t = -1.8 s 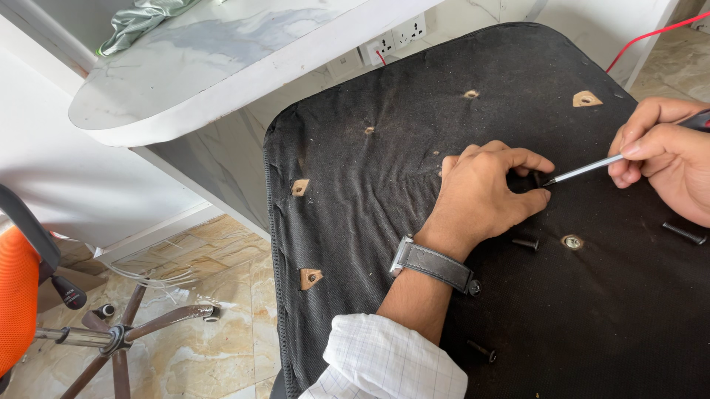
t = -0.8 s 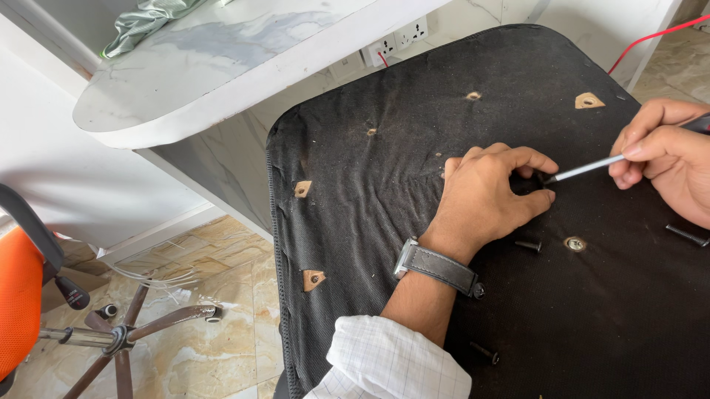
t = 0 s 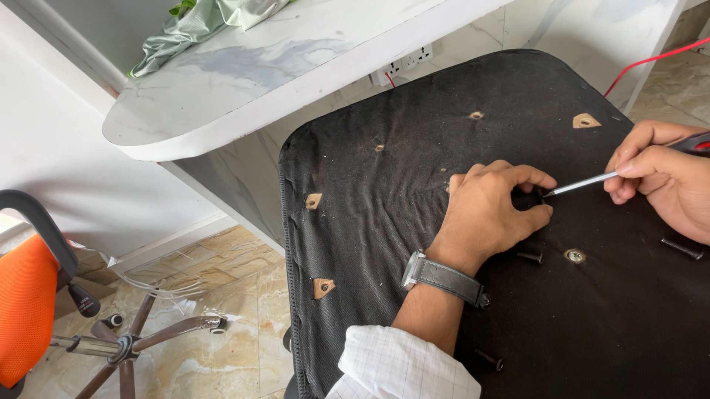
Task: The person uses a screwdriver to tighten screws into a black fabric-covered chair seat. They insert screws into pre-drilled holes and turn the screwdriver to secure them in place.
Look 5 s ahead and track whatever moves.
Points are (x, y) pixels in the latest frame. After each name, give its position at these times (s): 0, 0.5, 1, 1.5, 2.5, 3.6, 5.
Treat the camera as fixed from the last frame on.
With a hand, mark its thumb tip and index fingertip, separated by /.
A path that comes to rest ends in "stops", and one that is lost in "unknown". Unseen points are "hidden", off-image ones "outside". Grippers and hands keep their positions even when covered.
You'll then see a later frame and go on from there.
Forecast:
red and black screwdriver: (652, 161) (656, 160) (654, 166) (654, 168) (651, 166) (645, 164) (636, 163)
left hand: (551, 215)/(551, 188) (541, 216)/(549, 186) (543, 217)/(544, 187) (551, 218)/(543, 189) (546, 216)/(544, 188) (538, 212)/(542, 182) (536, 212)/(536, 182)
right hand: (635, 166)/(633, 174) (632, 164)/(631, 173) (624, 168)/(623, 178) (622, 169)/(621, 178) (621, 166)/(619, 177) (619, 165)/(617, 175) (612, 167)/(608, 174)

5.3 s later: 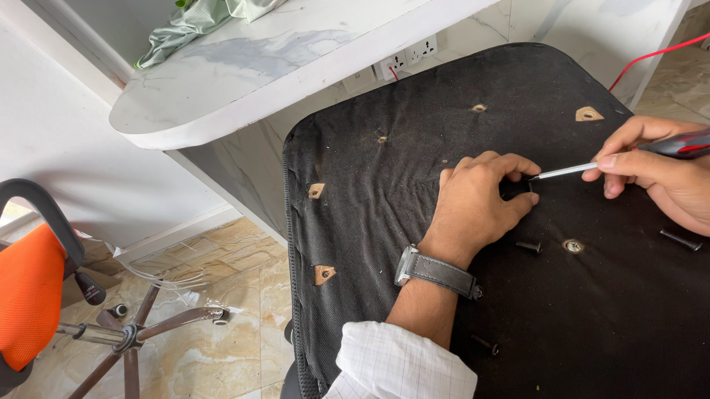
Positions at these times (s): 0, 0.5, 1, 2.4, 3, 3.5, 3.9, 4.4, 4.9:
red and black screwdriver: (635, 155) (637, 156) (639, 155) (640, 153) (635, 146) (644, 148) (661, 115) (707, 110) outside
black screw: (527, 182) (528, 184) (531, 185) (532, 182) (486, 157) (415, 134) (472, 150) (566, 159) (587, 104)
left hand: (535, 205)/(536, 175) (535, 204)/(536, 175) (542, 204)/(538, 179) (540, 200)/(533, 172) (492, 168)/(490, 151) (426, 136)/(416, 126) (484, 156)/(473, 143) (587, 173)/(562, 165) (596, 113)/(594, 104)
right hand: (613, 160)/(608, 162) (615, 159)/(613, 168) (617, 157)/(616, 167) (610, 153)/(607, 165) (616, 146)/(619, 157) (624, 138)/(626, 158) (635, 119)/(627, 106) outside/(681, 128) outside/(684, 132)

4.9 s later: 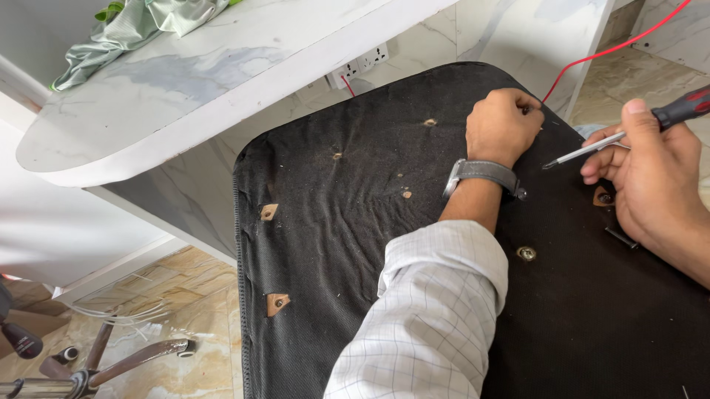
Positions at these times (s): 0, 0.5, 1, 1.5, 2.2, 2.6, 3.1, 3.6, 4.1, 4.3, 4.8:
red and black screwdriver: (650, 123) (657, 98) (623, 54) (603, 54) (589, 54) (591, 54) (569, 60) (567, 59) (558, 69) (566, 63) (561, 63)
right hand: (636, 102)/(611, 134) (643, 82)/(620, 104) (607, 48)/(624, 32) (586, 47)/(597, 44) (571, 46)/(585, 43) (575, 47)/(588, 44) (548, 58)/(550, 69) (543, 62)/(547, 79) (539, 77)/(531, 81) (549, 71)/(542, 82) (544, 71)/(541, 84)

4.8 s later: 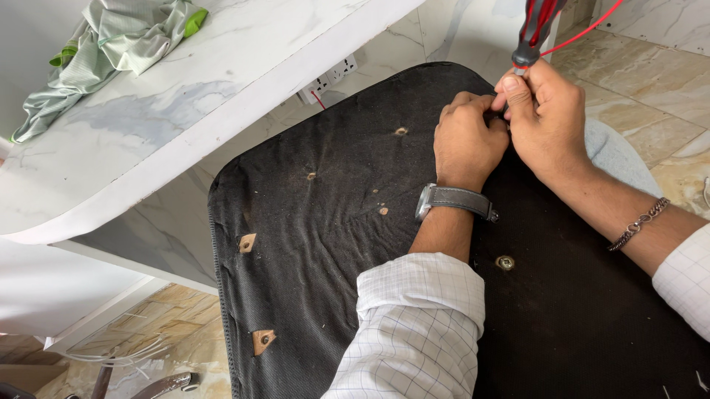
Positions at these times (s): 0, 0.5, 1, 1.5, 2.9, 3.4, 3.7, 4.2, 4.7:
red and black screwdriver: (521, 68) (540, 60) (536, 65) (540, 62) (518, 60) (520, 64) (515, 67) stops
left hand: (497, 121)/(498, 103) (504, 119)/(501, 107) (503, 119)/(499, 104) (508, 121)/(500, 104) (512, 122)/(502, 114) (507, 121)/(501, 112) (508, 116)/(502, 109) (507, 118)/(501, 115) (506, 115)/(500, 118)
right hand: (506, 77)/(505, 90) (520, 67)/(514, 84) (517, 72)/(510, 86) (519, 70)/(515, 85) (503, 82)/(511, 88) (506, 81)/(507, 88) (498, 86)/(509, 90) stops

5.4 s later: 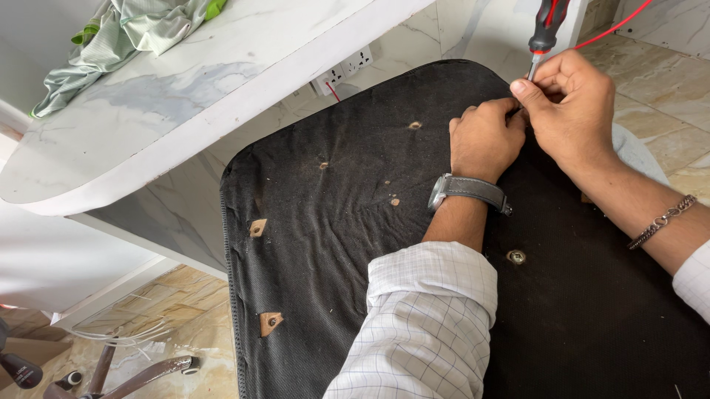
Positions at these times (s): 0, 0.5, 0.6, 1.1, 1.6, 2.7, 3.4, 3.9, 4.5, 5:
red and black screwdriver: (538, 53) (543, 61) (541, 64) (534, 60) (531, 63) (544, 60) (532, 58) (532, 64) (536, 58) (527, 70)

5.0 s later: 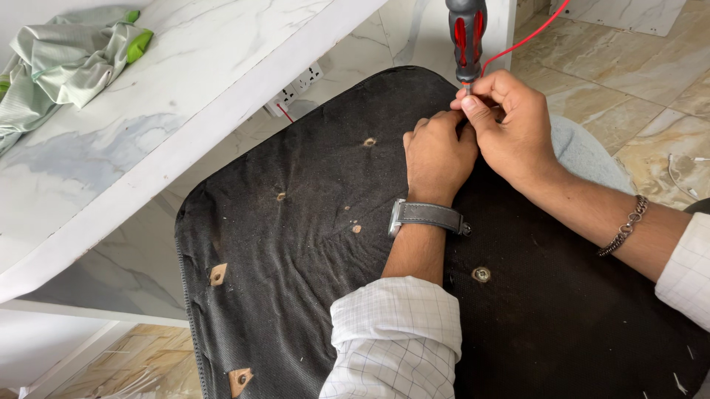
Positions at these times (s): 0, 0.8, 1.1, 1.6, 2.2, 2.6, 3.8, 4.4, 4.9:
red and black screwdriver: (467, 82) (489, 73) (497, 80) (495, 76) (486, 74) (485, 82) (489, 76) (482, 81) (489, 73)
right hand: (465, 97)/(468, 99) (481, 89)/(468, 91) (476, 92)/(484, 93) (484, 92)/(473, 96) (477, 95)/(468, 95) (469, 99)/(476, 101) (476, 96)/(467, 94) (468, 101)/(474, 107) (476, 98)/(474, 100)

